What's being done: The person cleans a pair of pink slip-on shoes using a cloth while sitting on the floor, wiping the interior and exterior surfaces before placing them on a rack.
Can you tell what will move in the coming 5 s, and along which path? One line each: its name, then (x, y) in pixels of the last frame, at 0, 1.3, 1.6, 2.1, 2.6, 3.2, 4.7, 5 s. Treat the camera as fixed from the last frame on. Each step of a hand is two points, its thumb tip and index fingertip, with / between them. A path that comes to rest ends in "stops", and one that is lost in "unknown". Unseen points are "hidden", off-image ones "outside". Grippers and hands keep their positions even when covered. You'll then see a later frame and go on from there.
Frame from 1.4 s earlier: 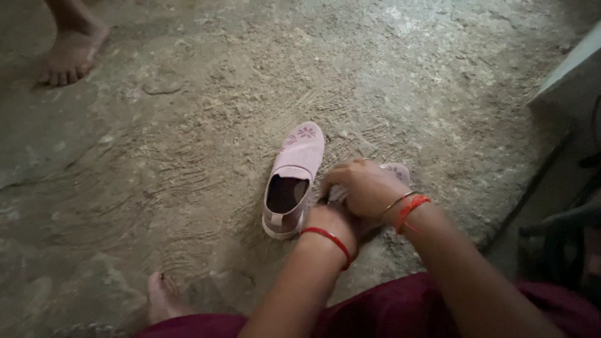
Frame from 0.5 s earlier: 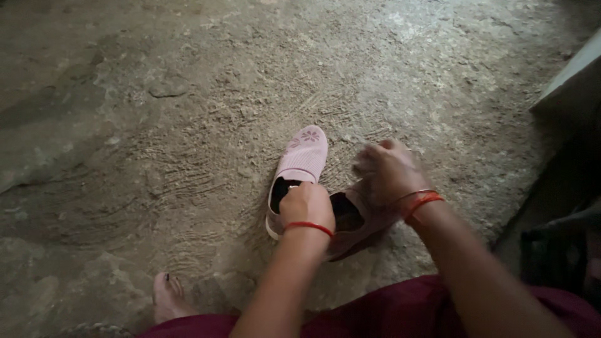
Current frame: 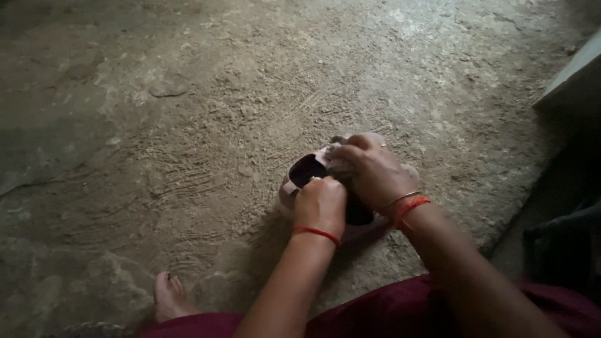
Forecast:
pink slip-on shoe: (321, 171) (319, 173) (326, 175) (326, 176) (320, 178) (316, 177) (329, 169) (340, 178)
pink slip-on shoe: (370, 212) (370, 212) (370, 212) (370, 212) (370, 212) (370, 212) (380, 202) (413, 187)
checked cleaning cloth: (336, 160) (331, 159) (387, 156) (374, 170) (356, 178) (347, 157) (468, 193) (468, 193)
left hand: (328, 189)/(331, 197) (321, 201)/(320, 200) (316, 196)/(319, 198) (318, 196)/(321, 197) (319, 189)/(319, 186) (318, 193)/(320, 195) (310, 192)/(313, 198) (345, 152)/(354, 142)
right hand: (351, 170)/(337, 151) (333, 184)/(316, 173) (375, 166)/(365, 158) (364, 175)/(361, 166) (361, 191)/(349, 175) (342, 181)/(321, 164) (342, 210)/(340, 201) (394, 157)/(389, 138)

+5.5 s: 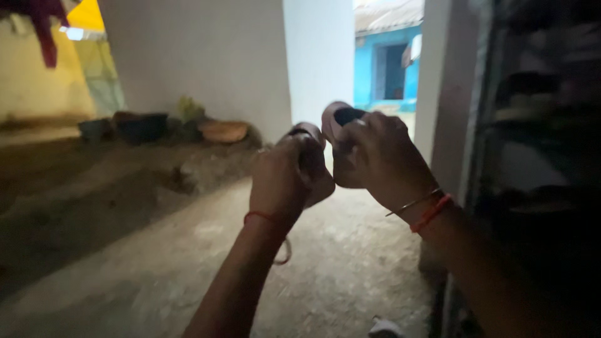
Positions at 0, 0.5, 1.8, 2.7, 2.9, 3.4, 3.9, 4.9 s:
pink slip-on shoe: (313, 164) outside outside hidden hidden hidden hidden hidden
pink slip-on shoe: (349, 146) outside outside hidden hidden hidden hidden hidden
checked cleaning cloth: (385, 329) (385, 329) (385, 329) (385, 329) (346, 310) (385, 233) (413, 237) (463, 266)
left hand: (311, 159)/(315, 155) outside outside (321, 248)/(319, 214) (312, 275)/(308, 245) (313, 286)/(310, 252) (309, 293)/(301, 257) (381, 308)/(350, 279)
right hand: (352, 147)/(342, 136) outside outside (342, 276)/(330, 260) (342, 323)/(328, 300) (366, 245)/(358, 239) (387, 264)/(390, 258) (382, 273)/(385, 269)

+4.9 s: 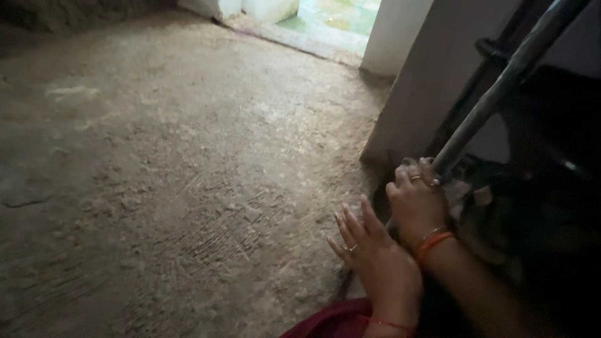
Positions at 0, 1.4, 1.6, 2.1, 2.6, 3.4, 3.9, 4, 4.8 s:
checked cleaning cloth: (445, 188) (415, 149) (463, 60) (493, 88) (496, 131) (416, 182) (407, 186) (418, 197) (401, 210)
left hand: (393, 237)/(361, 197) (291, 220)/(280, 166) (276, 204)/(260, 154) (277, 197)/(264, 141) (280, 193)/(265, 136) (302, 230)/(296, 182) (305, 237)/(295, 186) (305, 235)/(292, 180) (295, 229)/(277, 183)
right hand: (393, 192)/(396, 188) (399, 175)/(394, 170) (448, 108)/(433, 99) (457, 119)/(455, 116) (435, 157)/(438, 153) (390, 203)/(387, 192) (387, 210)/(381, 197) (392, 224)/(387, 210) (368, 223)/(371, 225)

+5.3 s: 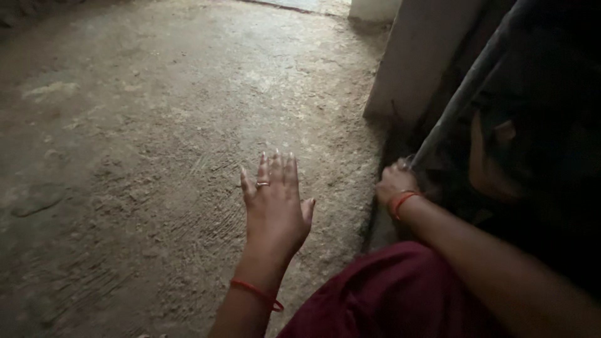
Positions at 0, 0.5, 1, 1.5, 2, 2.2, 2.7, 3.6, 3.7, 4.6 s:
checked cleaning cloth: (404, 165) (413, 176) (409, 167) (404, 161) hidden hidden hidden hidden hidden (424, 164)
left hand: (313, 198)/(290, 152) (305, 201)/(282, 157) (298, 191)/(275, 151) (301, 193)/(291, 161) (297, 195)/(287, 164) (296, 191)/(281, 161) (292, 189)/(273, 158) (288, 189)/(269, 159) (285, 186)/(268, 159) (277, 209)/(259, 168)
right hand: (386, 189)/(390, 188) (382, 193)/(386, 192) (376, 181)/(379, 184) (375, 171)/(379, 173) (375, 156)/(379, 158) (376, 157)/(380, 159) (382, 154)/(386, 156) (380, 166)/(382, 166) (381, 167)/(381, 166) (398, 195)/(404, 190)

